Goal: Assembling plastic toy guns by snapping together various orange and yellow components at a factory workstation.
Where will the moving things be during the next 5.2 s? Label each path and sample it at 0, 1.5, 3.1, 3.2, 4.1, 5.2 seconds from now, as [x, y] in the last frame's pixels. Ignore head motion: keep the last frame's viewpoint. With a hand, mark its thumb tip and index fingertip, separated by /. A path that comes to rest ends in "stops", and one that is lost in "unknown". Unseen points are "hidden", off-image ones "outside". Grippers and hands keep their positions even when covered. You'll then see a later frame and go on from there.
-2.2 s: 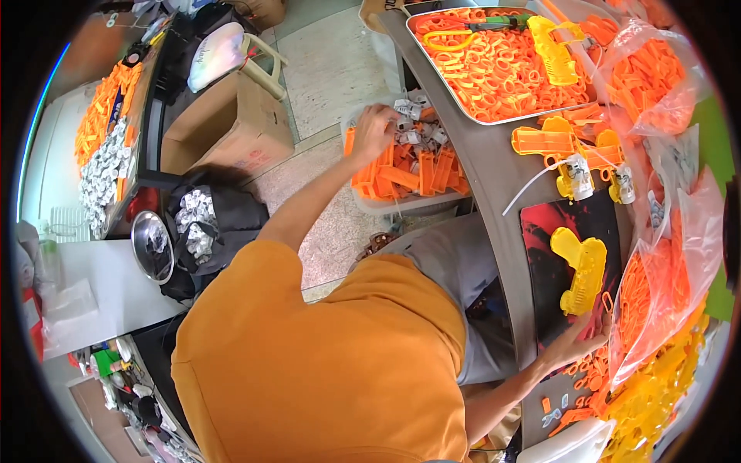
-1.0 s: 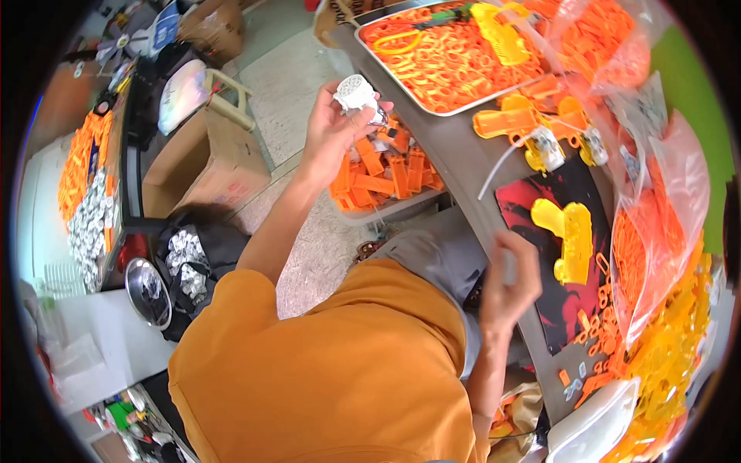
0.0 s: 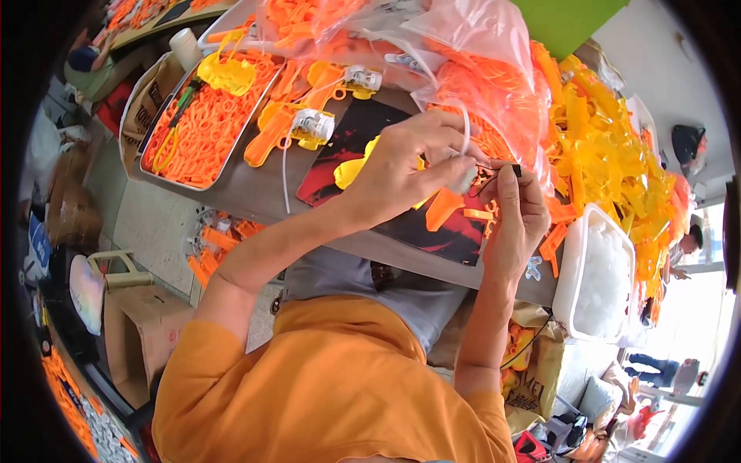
yellow toy gun shell half: [359, 169] [399, 165] [414, 153] [415, 152] [417, 149] [410, 153]
white motor mechanism with tube: [455, 171] [450, 216] [427, 200] [427, 200] [438, 200] [436, 183]
orange battery grip piece: [443, 208] hidden [471, 215] [473, 217] [417, 180] [401, 168]
left hand: [468, 173]/[472, 160] [405, 160]/[399, 144] [412, 171]/[404, 167] [412, 171]/[404, 166] [415, 181]/[413, 163] [400, 180]/[399, 150]
right hand: [506, 171]/[492, 166] [427, 179]/[427, 186] [487, 215]/[499, 199] [490, 227]/[504, 209] [433, 209]/[469, 186] [426, 178]/[427, 161]

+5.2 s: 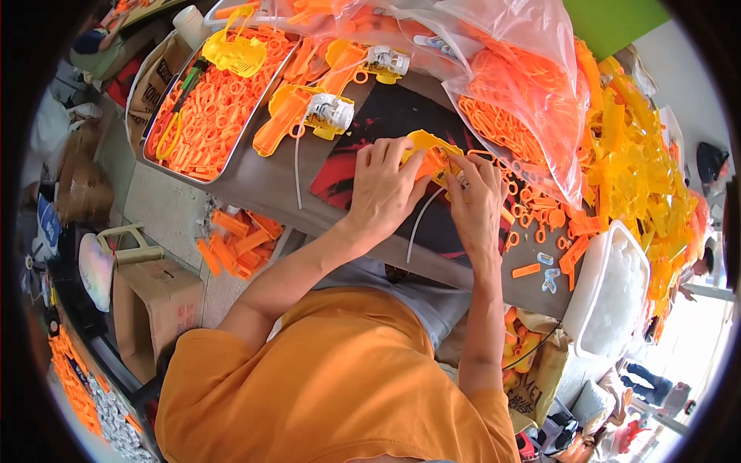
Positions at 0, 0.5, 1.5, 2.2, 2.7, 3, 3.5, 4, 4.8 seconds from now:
yellow toy gun shell half: [438, 150] [440, 155] [448, 168] [448, 179] [442, 187] [454, 206] [452, 198] [451, 199] [459, 191]
white motor mechanism with tube: [462, 182] [465, 185] [470, 192] [475, 190] [476, 184] [480, 190] [450, 176] [458, 180] [472, 170]
orange battery grip piece: [426, 164] [425, 167] [423, 165] [422, 168] [425, 178] [408, 191] [384, 210] [386, 213] [401, 190]
left hand: [424, 177]/[425, 145] [421, 184]/[423, 151] [419, 181]/[424, 163] [420, 184]/[426, 163] [415, 188]/[422, 168] [463, 186]/[492, 165] [438, 191]/[463, 165] [446, 188]/[467, 165] [451, 174]/[481, 157]
right hand: [452, 176]/[454, 158] [459, 165]/[458, 148] [461, 205]/[478, 184] [461, 201]/[483, 180] [478, 198]/[495, 173] [470, 194]/[501, 166] [444, 196]/[451, 194] [448, 197]/[453, 182] [451, 206]/[503, 160]

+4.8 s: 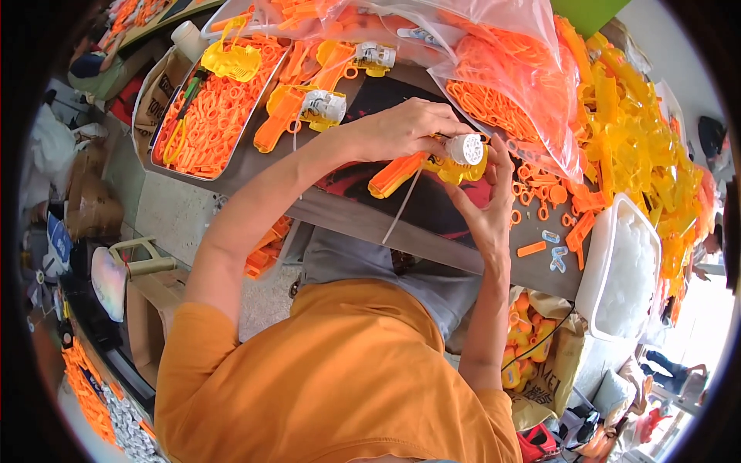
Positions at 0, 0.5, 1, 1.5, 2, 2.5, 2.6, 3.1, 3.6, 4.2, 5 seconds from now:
yellow toy gun shell half: [452, 169] [454, 167] [441, 171] [435, 145] [437, 148] [437, 148] [435, 148] [437, 144] [439, 148] [443, 151] [419, 130]
white motor mechanism with tube: [464, 149] [470, 153] [454, 155] [452, 144] [451, 149] [453, 148] [452, 147] [454, 144] [457, 148] [455, 150] [440, 144]
orange battery grip piece: [396, 174] [399, 174] [401, 165] [402, 155] [419, 139] [408, 171] [406, 172] [404, 179] [413, 182] [400, 181] [410, 145]
orange ring trigger: [515, 218] [515, 218] [515, 218] [518, 224] [465, 215] [454, 204] [456, 203] [482, 208] [428, 172] hidden hidden
left hand: [444, 154]/[471, 135] [451, 156]/[476, 142] [439, 159]/[454, 144] [424, 125]/[419, 114] [411, 154]/[409, 144] [421, 152]/[416, 139] [421, 152]/[416, 139] [425, 150]/[423, 132] [427, 153]/[424, 144] [430, 150]/[425, 135] [416, 168]/[432, 151]
right hand: [447, 185]/[494, 137] [456, 180]/[496, 135] [436, 185]/[477, 138] [526, 221]/[526, 218] [474, 219]/[474, 211] [448, 207]/[454, 198] [456, 205]/[459, 196] [480, 211]/[490, 200] [431, 183]/[435, 166] [424, 198]/[427, 171] [441, 160]/[447, 142]

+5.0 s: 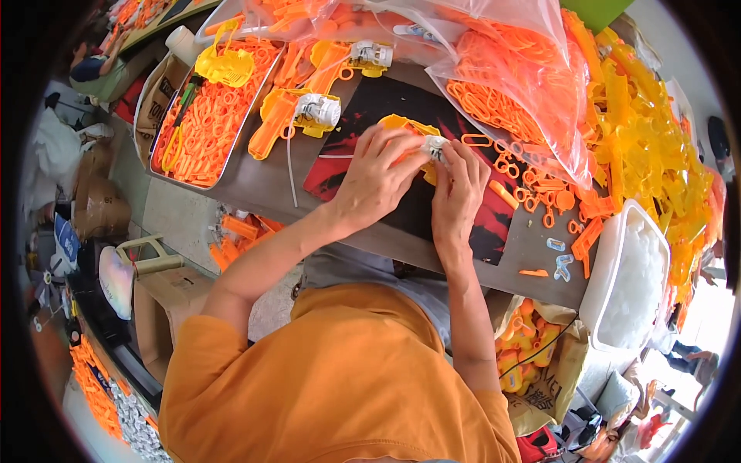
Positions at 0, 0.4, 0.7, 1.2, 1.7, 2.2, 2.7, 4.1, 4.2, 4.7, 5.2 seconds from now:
yellow toy gun shell half: [415, 133] [422, 154] [412, 128] [417, 85] stops
white motor mechanism with tube: [437, 148] [435, 150] [432, 138] [439, 92] stops
orange battery grip piece: [404, 150] [409, 141] [397, 135] [394, 77] [386, 82] stops
orange ring trigger: hidden [406, 174] [408, 162] [405, 126] [401, 95] stops
yellow toy gun shell half: hidden hidden hidden hidden hidden hidden [638, 118] [422, 148] stops
white motor mechanism with tube: hidden hidden hidden hidden hidden hidden hidden hidden hidden [241, 230] [208, 225]
orange battery grip piece: hidden hidden hidden hidden hidden hidden hidden hidden hidden [265, 227] [240, 225]
left hand: [412, 173]/[428, 155] [411, 160]/[420, 146] [394, 161]/[389, 153] [393, 122]/[407, 93] [401, 162]/[417, 129] [398, 159]/[411, 131] [395, 165]/[407, 138] [254, 211]/[244, 199] [254, 205]/[244, 191] [248, 248]/[246, 231] [212, 230]/[207, 221]
right hand: [439, 164]/[445, 145] [437, 170]/[443, 149] [440, 156]/[446, 136] [508, 136]/[510, 122] [645, 183]/[658, 189] [652, 183]/[657, 190] [630, 125]/[643, 118] [489, 167]/[499, 154] [487, 174]/[493, 163] [469, 178]/[472, 167] [470, 189]/[472, 178]

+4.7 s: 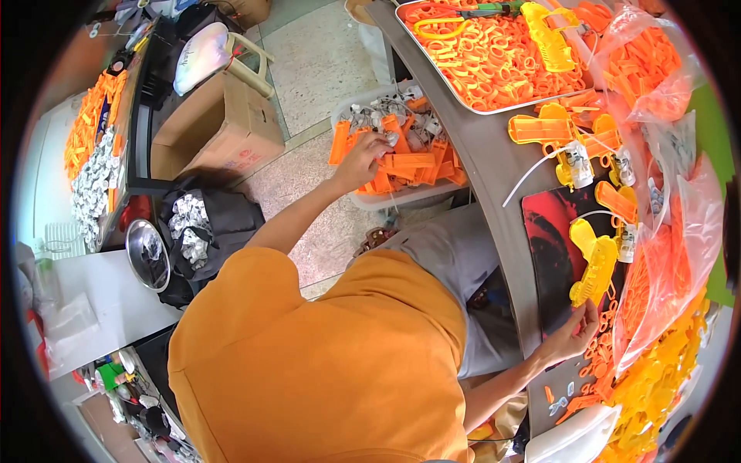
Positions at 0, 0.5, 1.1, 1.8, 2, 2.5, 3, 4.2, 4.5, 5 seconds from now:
white motor mechanism with tube: [387, 139] [379, 108] [584, 278] [617, 365] [607, 344] [603, 369] [605, 421] [606, 325] [610, 319] [610, 319]
orange battery grip piece: [410, 161] [405, 141] [512, 248] [512, 269] [512, 273] [512, 284] [555, 363] [547, 345] [547, 345] [560, 340]
left hand: [376, 158]/[393, 146] [380, 117]/[379, 104] [490, 210]/[533, 191] [516, 300]/[540, 303] [501, 294]/[527, 303] [522, 325]/[533, 342] [595, 255]/[612, 260] [593, 256]/[608, 256] [581, 247]/[601, 239] [586, 269]/[586, 260]
right hand: [585, 308]/[591, 302] [582, 316]/[587, 310] [562, 241]/[574, 225] [565, 264]/[557, 255] [559, 259]/[554, 261] [585, 312]/[586, 310] [614, 410]/[611, 404] [584, 285]/[585, 285] [578, 274]/[578, 279] [541, 346]/[562, 350]

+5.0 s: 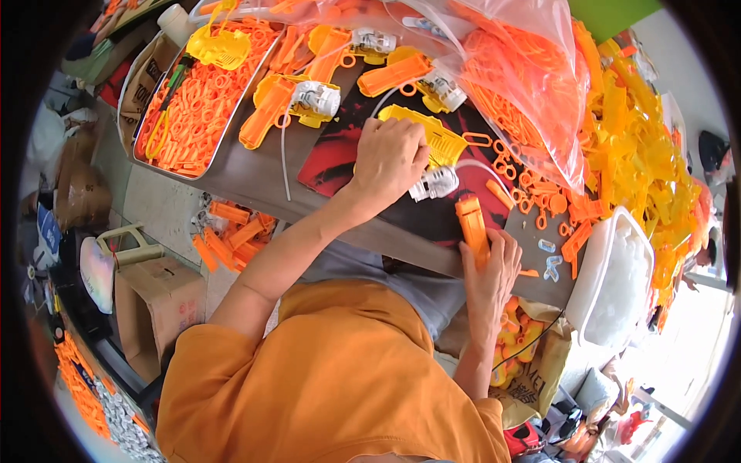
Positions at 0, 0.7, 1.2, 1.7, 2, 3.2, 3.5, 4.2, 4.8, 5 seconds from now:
yellow toy gun shell half: [431, 134] [437, 138] [437, 138] [438, 135] [439, 139] [436, 133] [439, 133] [447, 155] [412, 123] [412, 123]
white motor mechanism with tube: [434, 183] [461, 199] [429, 190] [441, 179] [449, 180] [444, 180] [447, 180] [482, 179] [480, 165] [484, 155]
orange battery grip piece: [474, 229] [503, 198] [404, 172] [407, 141] [407, 144] [413, 139] [419, 136] [424, 131] [389, 148] hidden
left hand: [429, 154]/[419, 148] [452, 187]/[464, 173] [402, 148]/[405, 123] [408, 165]/[413, 126] [407, 162]/[413, 122] [416, 156]/[421, 136] [418, 151]/[427, 131] [435, 160]/[437, 148] [464, 164]/[479, 145] [461, 159]/[484, 134]
right hand: [466, 249]/[490, 233] [518, 211]/[502, 199] [410, 199]/[430, 163] [450, 167]/[475, 164] [464, 152]/[477, 141] [457, 151]/[451, 139] [455, 151]/[450, 141] [470, 188]/[482, 161] [491, 136]/[482, 161] [505, 148]/[488, 162]

